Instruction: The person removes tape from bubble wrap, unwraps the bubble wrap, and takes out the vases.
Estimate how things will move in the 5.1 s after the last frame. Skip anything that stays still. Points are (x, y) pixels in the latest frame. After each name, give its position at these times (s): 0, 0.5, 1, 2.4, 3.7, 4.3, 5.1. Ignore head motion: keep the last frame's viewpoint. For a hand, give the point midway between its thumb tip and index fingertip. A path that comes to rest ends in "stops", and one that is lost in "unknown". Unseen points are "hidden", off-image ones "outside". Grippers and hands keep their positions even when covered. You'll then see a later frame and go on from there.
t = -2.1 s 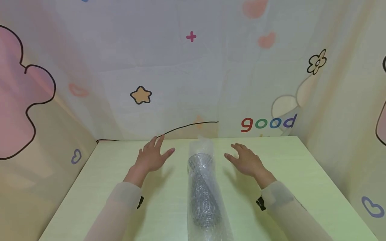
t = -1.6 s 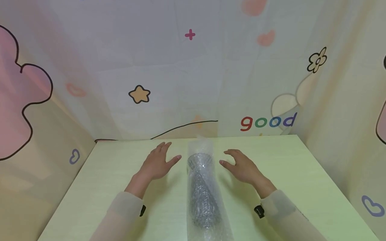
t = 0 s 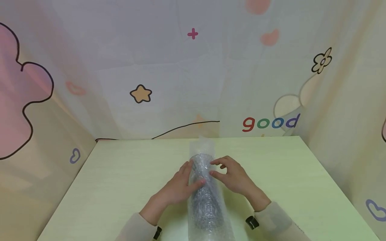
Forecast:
left hand: (199, 165) (203, 165) (205, 165) (207, 166) unknown

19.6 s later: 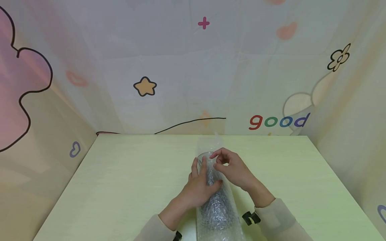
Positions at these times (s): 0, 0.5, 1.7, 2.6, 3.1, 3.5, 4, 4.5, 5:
right hand: (214, 159) (216, 158) (217, 161) (217, 162) (217, 162) (218, 162) (218, 162) (220, 161) (222, 161)

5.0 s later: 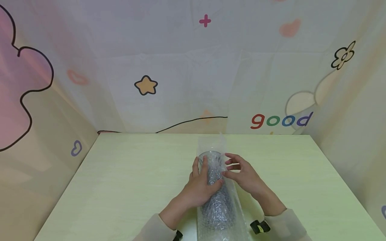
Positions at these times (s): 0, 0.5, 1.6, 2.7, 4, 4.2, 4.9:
right hand: (223, 161) (225, 160) (228, 160) (232, 161) (235, 161) stops

